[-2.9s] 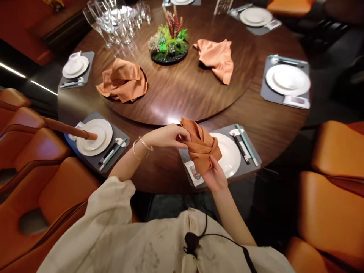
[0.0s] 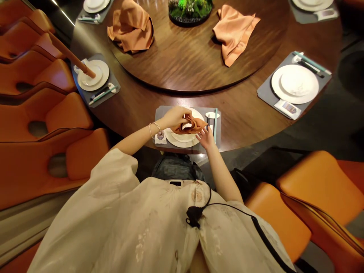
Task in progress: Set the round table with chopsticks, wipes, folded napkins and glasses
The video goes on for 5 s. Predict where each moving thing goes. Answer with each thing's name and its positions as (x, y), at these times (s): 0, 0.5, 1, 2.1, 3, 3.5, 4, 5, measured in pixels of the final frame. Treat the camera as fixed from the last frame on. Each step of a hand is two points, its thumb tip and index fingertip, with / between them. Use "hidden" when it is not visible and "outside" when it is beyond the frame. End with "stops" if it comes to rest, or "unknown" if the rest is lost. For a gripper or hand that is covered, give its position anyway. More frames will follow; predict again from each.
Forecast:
orange cloth napkin: (131, 27) (131, 27) (131, 27) (131, 27) (131, 27) (131, 27) (131, 27) (174, 77)
left hand: (188, 121)/(190, 121) (187, 121)/(188, 121) (169, 116)/(170, 124) (167, 133)/(167, 131) (218, 86)/(203, 85) (242, 72)/(223, 79) (270, 70)/(258, 71) (206, 55)/(202, 55)
right hand: (207, 126)/(201, 126) (201, 126)/(198, 127) (199, 125)/(196, 126) (236, 133)/(234, 132) (318, 100)/(307, 105) (271, 72)/(261, 69) (279, 51)/(271, 45) (270, 66)/(264, 58)

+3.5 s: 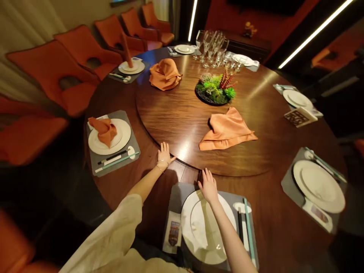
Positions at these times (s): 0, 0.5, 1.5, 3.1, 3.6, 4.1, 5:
orange cloth napkin: (165, 74) (165, 74) (172, 115) hidden outside outside outside
left hand: (180, 153)/(169, 143) (198, 180)/(196, 170) (164, 112)/(166, 111) unknown
right hand: (199, 183)/(201, 173) (233, 182)/(235, 171) (209, 179)/(214, 170) unknown

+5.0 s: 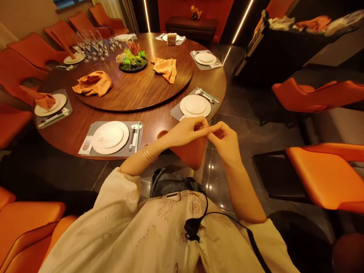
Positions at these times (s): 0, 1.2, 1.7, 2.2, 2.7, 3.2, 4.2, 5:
orange cloth napkin: (192, 150) (121, 125) (131, 145) (145, 144) (185, 99) (160, 115) stops
right hand: (203, 131)/(210, 133) (216, 146)/(216, 150) (230, 138)/(226, 133) (220, 134)/(217, 132) (186, 58)/(183, 55) (150, 119)/(146, 117) (180, 131)/(180, 132) (180, 131)/(180, 131)

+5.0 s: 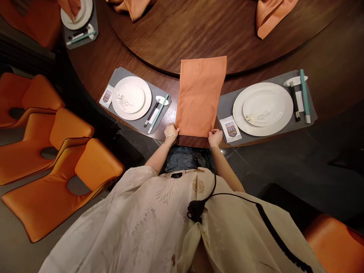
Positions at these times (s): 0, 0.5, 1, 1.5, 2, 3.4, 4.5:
orange cloth napkin: (200, 97) (198, 98) (195, 105) (194, 110) (194, 113) (193, 117) (196, 127)
left hand: (178, 129)/(177, 128) (173, 120)/(168, 120) (174, 122)/(173, 121) (178, 125)/(176, 126) (172, 123)/(171, 120) (182, 132)/(187, 123) (194, 147)/(195, 150)
right hand: (210, 132)/(211, 131) (218, 125)/(219, 127) (210, 129)/(212, 128) (206, 131)/(207, 131) (215, 129)/(216, 128) (207, 134)/(205, 130) (186, 144)/(185, 140)

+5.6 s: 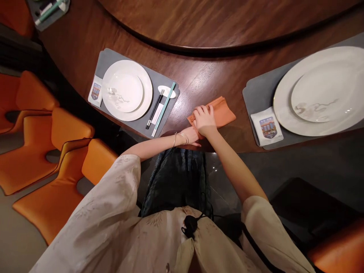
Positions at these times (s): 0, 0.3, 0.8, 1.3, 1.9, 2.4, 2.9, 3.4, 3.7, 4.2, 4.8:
orange cloth napkin: (214, 115) (207, 123) (201, 132) (203, 119) (202, 121) (194, 117) (192, 116) (198, 115) (204, 115) (207, 134) (135, 132)
left hand: (202, 147)/(204, 139) (194, 149)/(194, 141) (203, 137)/(205, 127) (189, 127)/(194, 123) (189, 126)/(194, 114) (193, 118)/(192, 109) (194, 126)/(196, 111) (191, 131)/(199, 124) (196, 126)/(200, 119) (203, 141)/(202, 127) (131, 141)/(135, 126)
right hand: (194, 119)/(191, 113) (192, 122)/(191, 117) (205, 135)/(202, 119) (208, 134)/(201, 129) (212, 136)/(206, 132) (195, 118)/(196, 119) (202, 106)/(198, 107) (217, 124)/(221, 114) (221, 149)/(221, 138) (201, 169)/(196, 148) (162, 100)/(164, 93)

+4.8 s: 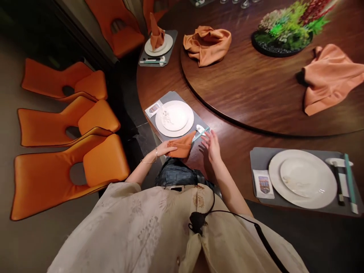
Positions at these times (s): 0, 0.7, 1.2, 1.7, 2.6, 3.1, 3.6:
orange cloth napkin: (182, 145) (172, 118) (173, 119) (173, 120) (174, 118) (176, 117) (174, 121)
left hand: (180, 149)/(182, 141) (171, 107)/(171, 111) (169, 108)/(170, 112) (168, 106)/(169, 110) (175, 116)/(176, 118) (172, 112)/(172, 110) (172, 115)/(170, 114)
right hand: (207, 135)/(207, 131) (176, 118)/(174, 118) (178, 126)/(176, 123) (180, 128)/(177, 127) (181, 131)/(180, 133) (232, 131)/(241, 120) (235, 134)/(242, 121)

